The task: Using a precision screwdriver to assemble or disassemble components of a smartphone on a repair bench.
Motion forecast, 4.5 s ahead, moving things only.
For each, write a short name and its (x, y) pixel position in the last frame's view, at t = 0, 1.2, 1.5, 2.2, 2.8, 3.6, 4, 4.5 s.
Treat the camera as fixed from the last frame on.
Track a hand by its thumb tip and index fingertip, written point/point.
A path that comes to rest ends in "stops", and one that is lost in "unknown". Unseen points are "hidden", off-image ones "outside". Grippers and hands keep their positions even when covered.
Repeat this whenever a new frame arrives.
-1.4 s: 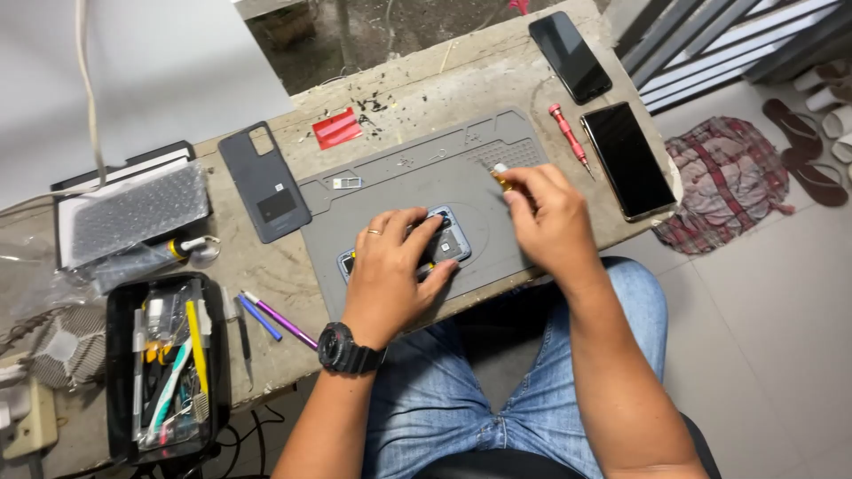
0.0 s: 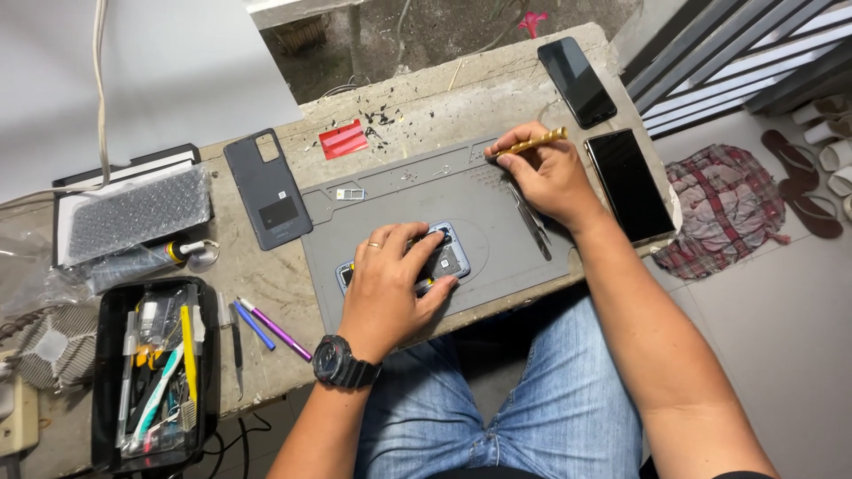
gold precision screwdriver: (530, 144) (514, 144) (512, 147) (536, 133) (489, 204) (472, 209) (464, 203) (467, 195)
left hand: (449, 280)/(439, 237) (449, 279)/(441, 238) (449, 279)/(439, 238) (450, 281)/(439, 238) (450, 280)/(428, 229) (450, 280)/(429, 228) (451, 273)/(432, 220) (458, 206)/(474, 201)
right hand: (492, 158)/(493, 146) (487, 155)/(486, 150) (484, 157)/(485, 153) (497, 155)/(500, 145) (457, 218)/(459, 214) (456, 221)/(450, 215) (446, 220)/(453, 213) (492, 197)/(492, 163)

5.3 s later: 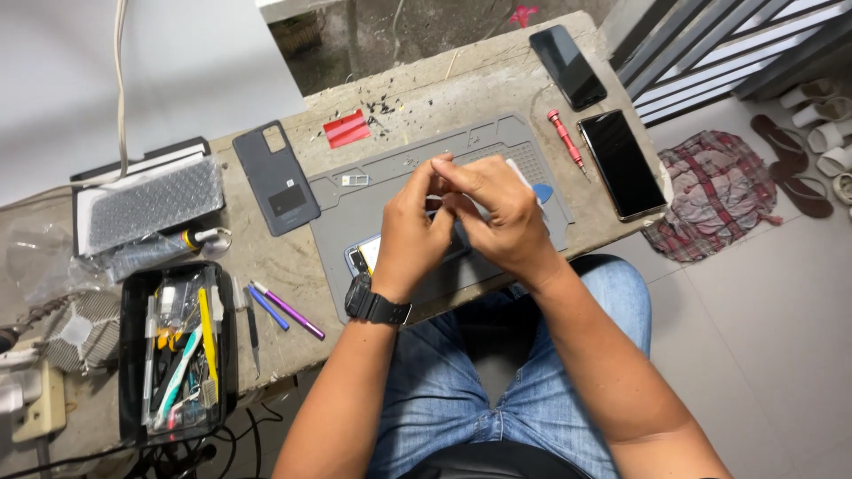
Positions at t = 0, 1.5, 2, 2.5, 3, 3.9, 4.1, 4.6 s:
gold precision screwdriver: hidden (515, 167) (513, 113) (492, 120) (493, 128) (516, 100) (528, 99) (513, 224)
left hand: (450, 199)/(449, 152) (462, 267)/(432, 206) stops
right hand: (442, 194)/(432, 165) (474, 178)/(470, 179) (485, 132)/(486, 123) (473, 139)/(468, 130) (472, 142)/(468, 135) (484, 120)/(486, 108) (495, 118)/(501, 106) (477, 241)/(481, 232)

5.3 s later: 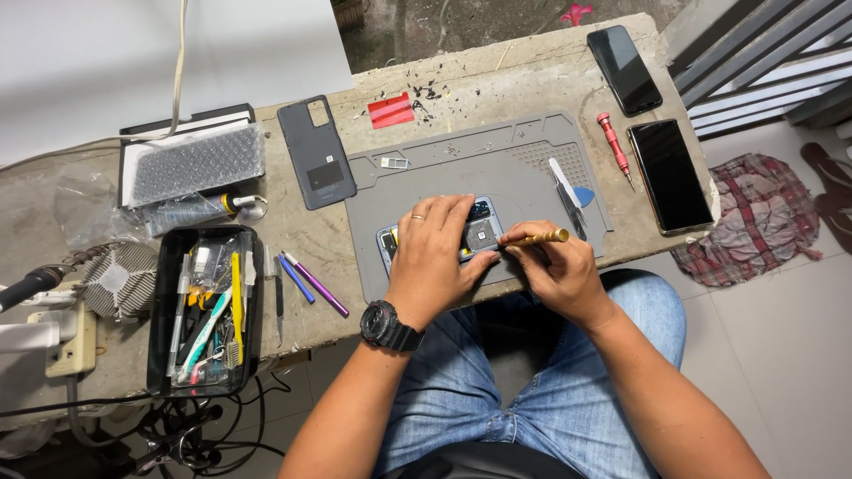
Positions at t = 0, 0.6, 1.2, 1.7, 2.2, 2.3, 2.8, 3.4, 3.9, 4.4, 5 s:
gold precision screwdriver: (535, 239) (519, 222) hidden hidden hidden hidden (523, 223) (520, 227) (590, 175) (591, 171) (564, 133)
metal tweezers: (570, 208) (570, 208) (570, 208) (570, 208) (570, 208) (570, 208) (570, 208) (570, 208) (570, 208) (577, 165) (620, 187)
left hand: (492, 259)/(471, 200) (529, 243)/(525, 207) (512, 236)/(526, 177) (517, 239)/(522, 186) (512, 248)/(525, 219) (498, 237)/(511, 215) (474, 239)/(476, 213) stops
right hand: (506, 242)/(506, 237) (504, 235)/(506, 239) (520, 227)/(509, 213) (506, 233)/(505, 203) (512, 228)/(512, 201) (514, 225)/(509, 195) (508, 228)/(510, 197) (510, 230)/(509, 199) (580, 184)/(579, 162) (588, 184)/(590, 166) (540, 145)/(542, 132)

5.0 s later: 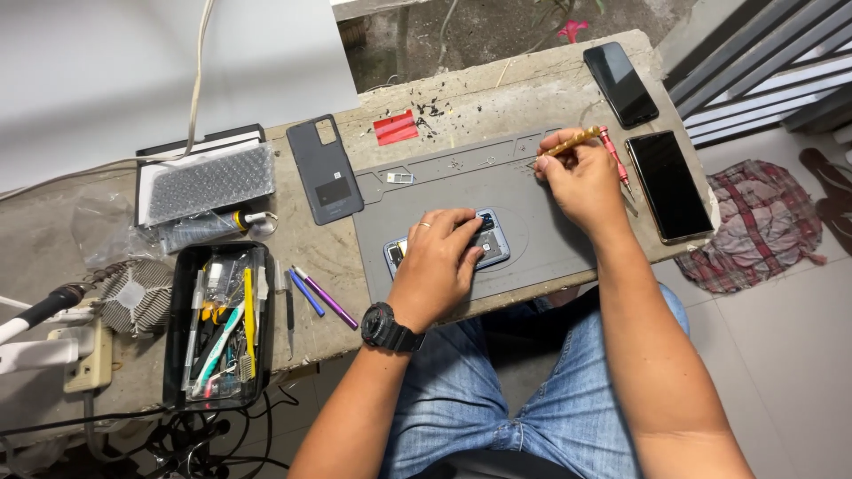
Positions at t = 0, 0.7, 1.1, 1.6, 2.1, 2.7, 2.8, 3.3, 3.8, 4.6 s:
gold precision screwdriver: (566, 145) (571, 122) (566, 125) (565, 126) (561, 127) (555, 128) (554, 128) (551, 127) (553, 129) (549, 190)
left hand: (478, 249)/(479, 222) (479, 250)/(480, 223) (479, 249)/(479, 222) (479, 248)/(480, 222) (479, 249)/(480, 223) (479, 249)/(479, 223) (478, 248)/(479, 223) (477, 248)/(478, 222) (478, 249)/(479, 223) (473, 243)/(464, 191)
right hand: (543, 156)/(544, 144) (550, 128)/(551, 121) (548, 131)/(546, 127) (545, 132)/(546, 128) (541, 131)/(541, 128) (539, 132)/(537, 130) (538, 132)/(536, 130) (534, 132)/(534, 130) (539, 131)/(535, 132) (518, 200)/(517, 195)

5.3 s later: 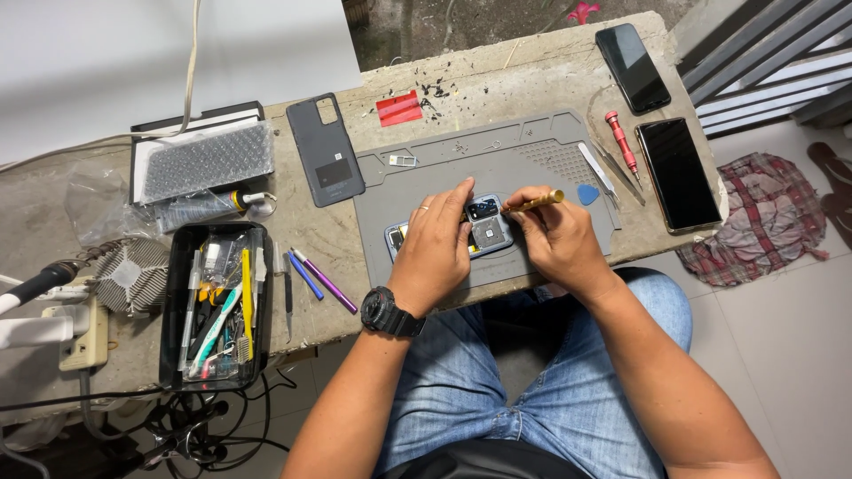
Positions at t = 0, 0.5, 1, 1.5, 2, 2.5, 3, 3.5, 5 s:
gold precision screwdriver: (535, 202) (517, 189) (518, 175) (549, 163) (578, 152) (605, 142) (575, 111) (565, 115) (568, 108)
left hand: (464, 224)/(471, 179) (493, 216)/(490, 181) (508, 181)/(519, 132) (501, 201)/(500, 136) (472, 256)/(455, 188) (470, 255)/(450, 192) stops
right hand: (514, 208)/(511, 203) (500, 203)/(508, 196) (542, 183)/(545, 144) (510, 190)/(508, 163) (510, 198)/(499, 171) (574, 138)/(565, 137) (543, 121)/(549, 112) (537, 124)/(538, 121) (541, 121)/(547, 115)

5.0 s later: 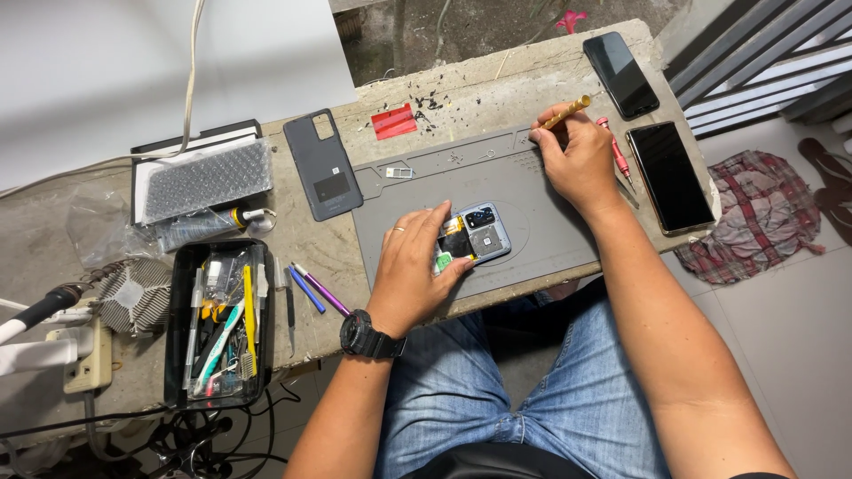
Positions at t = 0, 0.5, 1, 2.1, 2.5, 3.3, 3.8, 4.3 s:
gold precision screwdriver: (562, 116) (561, 116) (564, 116) (560, 117) (567, 119) (557, 129) (587, 112) (545, 161)
right hand: (536, 129)/(542, 122) (537, 128)/(543, 123) (543, 129)/(544, 125) (538, 129)/(546, 125) (542, 135)/(547, 130) (543, 144)/(541, 139) (558, 131)/(556, 121) (507, 183)/(511, 171)

